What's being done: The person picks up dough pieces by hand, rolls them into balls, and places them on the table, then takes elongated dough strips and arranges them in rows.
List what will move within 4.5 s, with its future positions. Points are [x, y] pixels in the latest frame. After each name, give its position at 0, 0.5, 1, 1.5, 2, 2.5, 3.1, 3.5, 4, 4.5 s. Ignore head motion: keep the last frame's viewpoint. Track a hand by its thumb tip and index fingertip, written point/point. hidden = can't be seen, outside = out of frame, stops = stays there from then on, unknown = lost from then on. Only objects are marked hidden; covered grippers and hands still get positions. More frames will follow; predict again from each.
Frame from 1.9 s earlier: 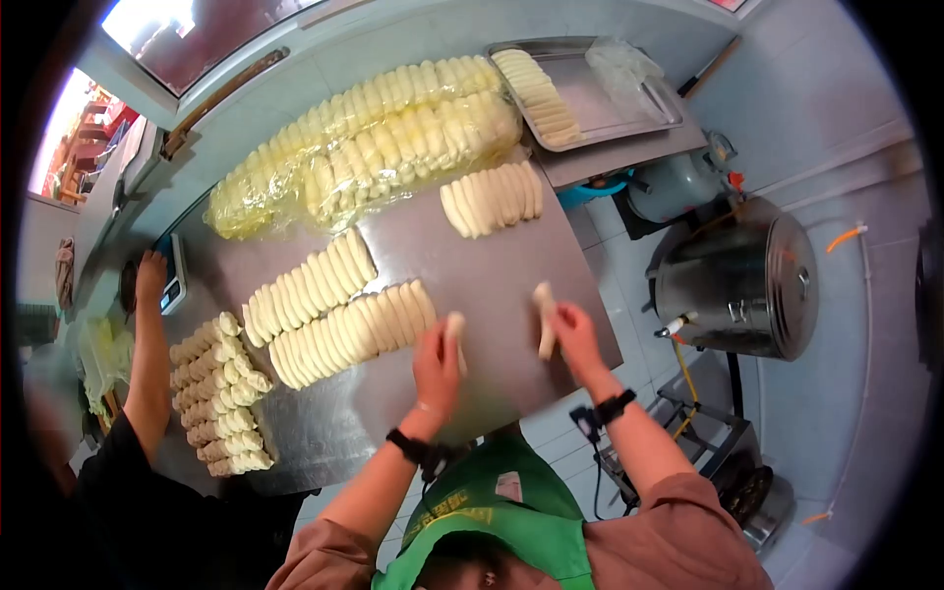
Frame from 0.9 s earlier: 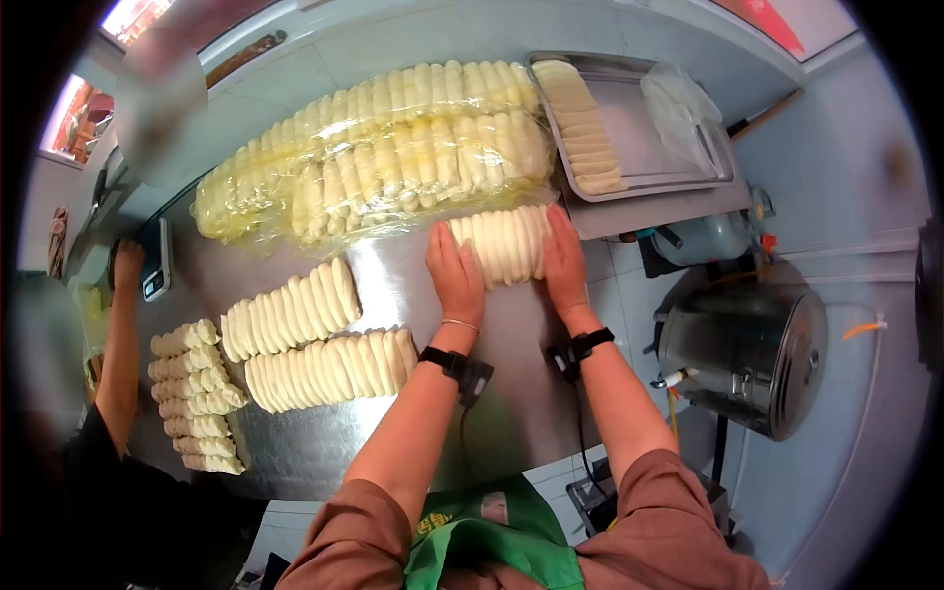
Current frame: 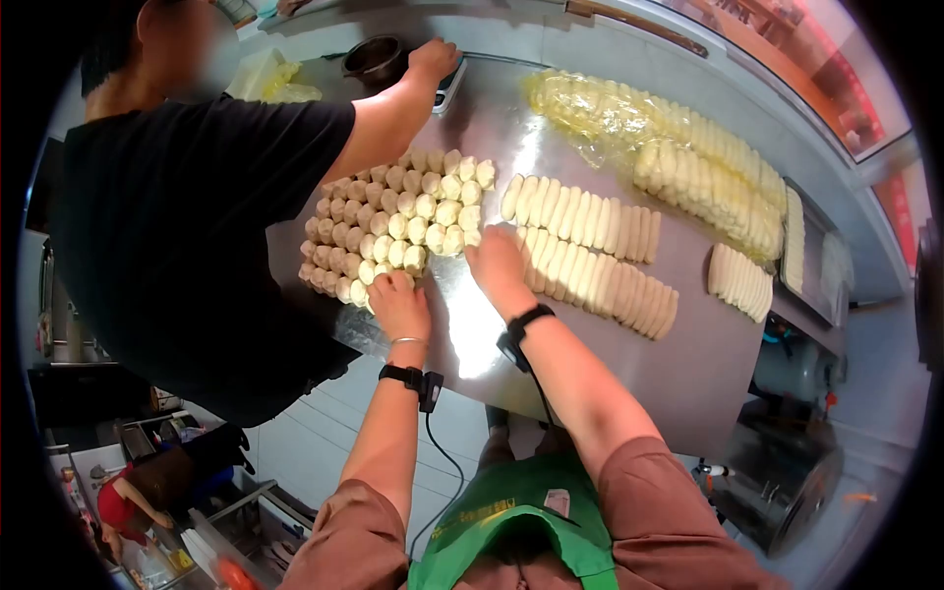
dough piece: [395, 283] [564, 373] [644, 384] [652, 377] [661, 371] [653, 378] [687, 361] [707, 252] [714, 258] hidden
dough piece: [475, 240] [616, 358] [698, 398] [699, 385] [701, 374] [684, 402] [693, 367] [715, 259] [719, 263] hidden
left hand: [418, 286]/[405, 275] [564, 363]/[573, 352] [656, 405]/[676, 373] [664, 393]/[684, 362] [675, 381]/[693, 348] [653, 394]/[665, 373] [688, 370]/[687, 344] [712, 257]/[704, 233] [710, 260]/[706, 242] [431, 301]/[419, 292]
right hand: [473, 247]/[484, 236] [621, 354]/[609, 337] [686, 377]/[710, 364] [695, 361]/[719, 345] [701, 354]/[723, 339] [682, 404]/[686, 393] [697, 376]/[702, 355] [726, 294]/[731, 278] [710, 314]/[710, 302] [647, 315]/[643, 311]

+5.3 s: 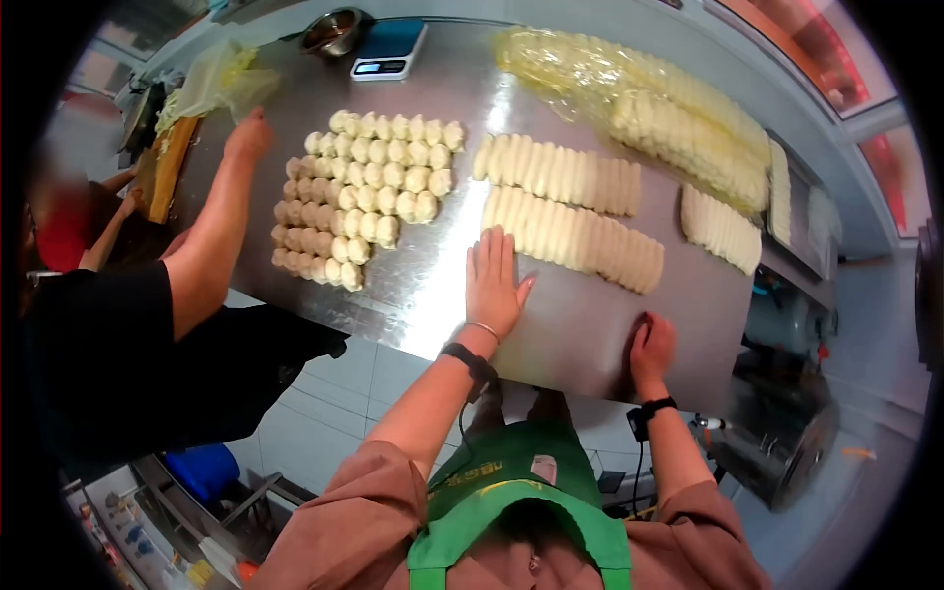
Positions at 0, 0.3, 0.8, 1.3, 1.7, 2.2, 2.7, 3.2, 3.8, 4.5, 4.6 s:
dough piece: [494, 289] [511, 366] [504, 318] [574, 326] [683, 196] [692, 204] hidden hidden hidden hidden hidden
dough piece: hidden hidden hidden hidden hidden hidden [458, 185] [539, 305] [554, 344] [563, 325] [562, 333]
left hand: [530, 293]/[513, 257] [530, 370]/[524, 328] [536, 326]/[527, 284] [575, 332]/[585, 306] [683, 195]/[675, 174] [682, 202]/[673, 174] [465, 194]/[456, 171] [573, 312]/[566, 266] [573, 354]/[568, 309] [558, 332]/[546, 298] [562, 340]/[563, 308]
right hand: [643, 321]/[646, 309] [643, 325]/[649, 312] [644, 325]/[650, 313] [642, 327]/[651, 314] [641, 330]/[648, 319] [634, 331]/[636, 324] [642, 327]/[645, 322] [643, 325]/[646, 320] [643, 327]/[646, 323] [594, 322]/[596, 314] [578, 324]/[578, 318]

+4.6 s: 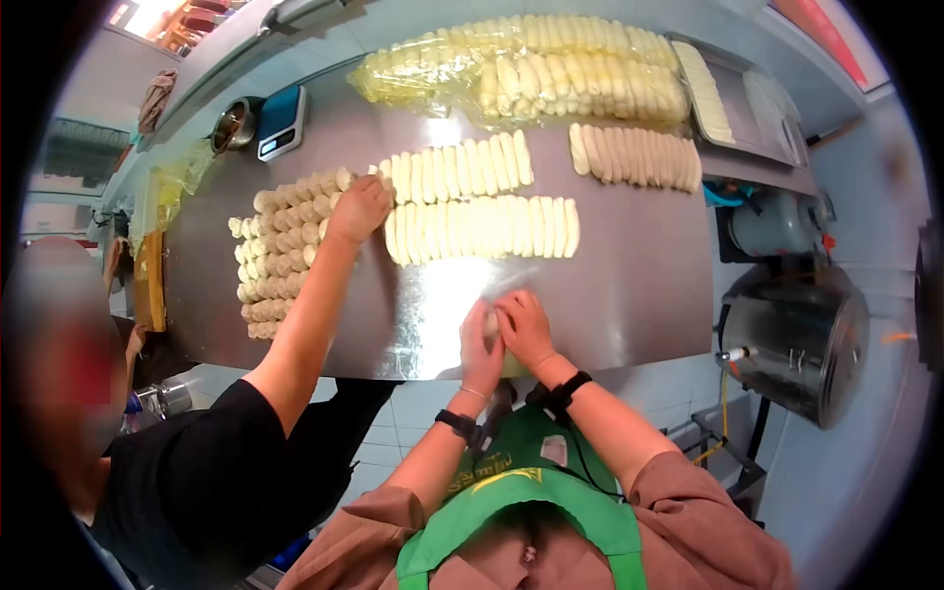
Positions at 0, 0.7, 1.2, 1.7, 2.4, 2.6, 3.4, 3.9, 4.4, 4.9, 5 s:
dough piece: [491, 323] [522, 362] [529, 351] [563, 136] [582, 143] [586, 141] hidden hidden hidden hidden hidden
left hand: [498, 329]/[485, 298] [551, 380]/[543, 335] [543, 357]/[545, 327] [564, 138]/[555, 124] [586, 136]/[566, 115] [592, 140]/[573, 116] [473, 265]/[472, 242] [362, 350]/[360, 338] [362, 366]/[359, 350] [364, 375]/[359, 361] [371, 382]/[372, 370]
right hand: [502, 310]/[500, 304] [591, 300]/[593, 295] [593, 300]/[598, 296] [592, 304]/[600, 302] [692, 155]/[698, 140] [680, 154]/[691, 137] [609, 279]/[603, 275] [680, 157]/[708, 138] [671, 176]/[694, 143] [659, 202]/[678, 168] [665, 208]/[683, 174]

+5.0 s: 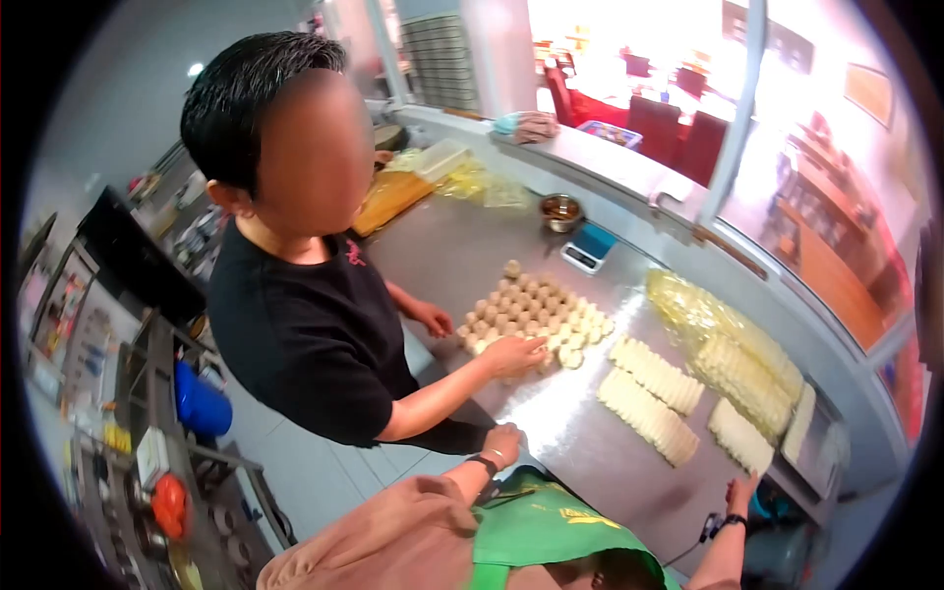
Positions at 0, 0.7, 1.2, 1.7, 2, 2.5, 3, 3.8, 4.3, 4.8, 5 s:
dough piece: hidden hidden [542, 350] [565, 347] [570, 371] [574, 410] [580, 424] [576, 412] stops
dough piece: hidden hidden hidden [570, 364] [568, 391] [580, 443] [589, 464] [600, 457] [612, 463] stops
left hand: [513, 438]/[519, 433] [522, 423]/[526, 415] [550, 362]/[554, 346] [567, 358]/[568, 350] [571, 376]/[579, 366] [590, 414]/[586, 414] [595, 430]/[590, 428] [587, 419]/[584, 416] [577, 429]/[579, 420] stops
right hand: [735, 476]/[756, 464] [664, 470]/[662, 468] [587, 392]/[588, 397] [572, 358]/[579, 362] [583, 379]/[581, 381] [601, 425]/[594, 427] [607, 447]/[599, 450] [601, 452]/[608, 445] [614, 461]/[623, 456] [730, 474]/[744, 474] [767, 450]/[782, 446]

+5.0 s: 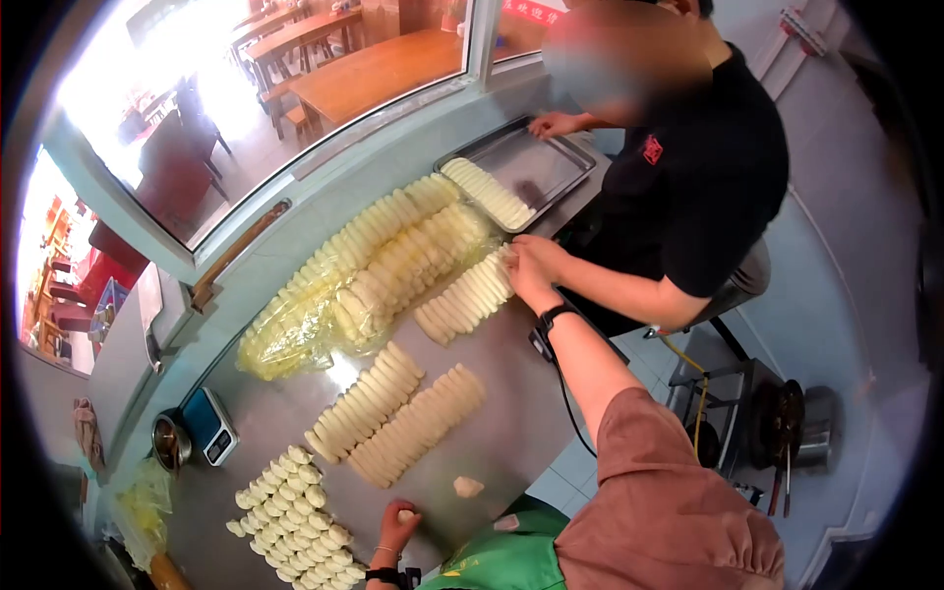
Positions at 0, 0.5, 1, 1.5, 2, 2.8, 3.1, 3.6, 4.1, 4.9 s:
dough piece: [404, 515] [407, 509] [400, 508] [380, 520] [386, 523] [400, 531] [423, 535] [426, 513] [480, 423] [463, 386]
dough piece: [468, 487] [468, 487] [463, 479] [471, 469] [476, 476] [474, 487] [468, 505] [433, 507] [489, 418] [467, 380]
left hand: [422, 513]/[412, 507] [420, 507]/[409, 501] [414, 508]/[407, 503] [407, 508]/[372, 493] [413, 512]/[377, 498] [423, 518]/[393, 502] [433, 538]/[416, 524] [432, 522]/[421, 509] [412, 489]/[402, 477] [370, 464]/[349, 456]
right hand: [506, 264]/[510, 239] [462, 440]/[462, 433] [464, 484]/[457, 475] [445, 473]/[445, 446] [451, 480]/[455, 452] [452, 490]/[447, 464] [472, 511]/[461, 496] [439, 522]/[433, 501] [483, 430]/[485, 409] [463, 371]/[452, 353]

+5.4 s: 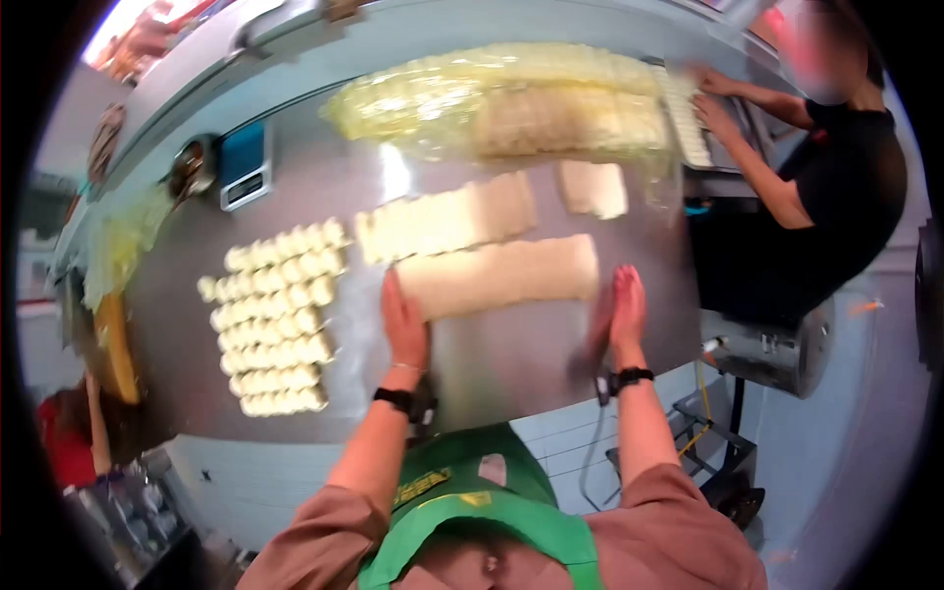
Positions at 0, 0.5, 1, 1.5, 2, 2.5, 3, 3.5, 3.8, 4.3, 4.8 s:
dough piece: hidden [296, 352] [308, 355] [410, 393] [374, 421] [386, 424] [385, 413] [395, 397] [399, 391] [400, 375] [364, 301]
dough piece: hidden [313, 350] [323, 365] [429, 411] [468, 441] [469, 439] [471, 426] [469, 403] [457, 401] [406, 381] [363, 302]
left hand: [412, 296]/[391, 273] [304, 360]/[297, 351] [314, 372]/[310, 357] [406, 381]/[415, 369] [403, 414]/[401, 388] [406, 427]/[398, 390] [411, 418]/[405, 380] [406, 405]/[404, 375] [405, 398]/[406, 371] [392, 376]/[386, 350] [371, 311]/[361, 283]
right hand: [634, 279]/[628, 263] [367, 353]/[373, 349] [324, 355]/[334, 346] [434, 385]/[424, 378] [453, 407]/[467, 392] [450, 425]/[474, 400] [454, 415]/[477, 390] [465, 403]/[474, 382] [456, 398]/[462, 376] [423, 380]/[429, 355] [378, 333]/[383, 302]

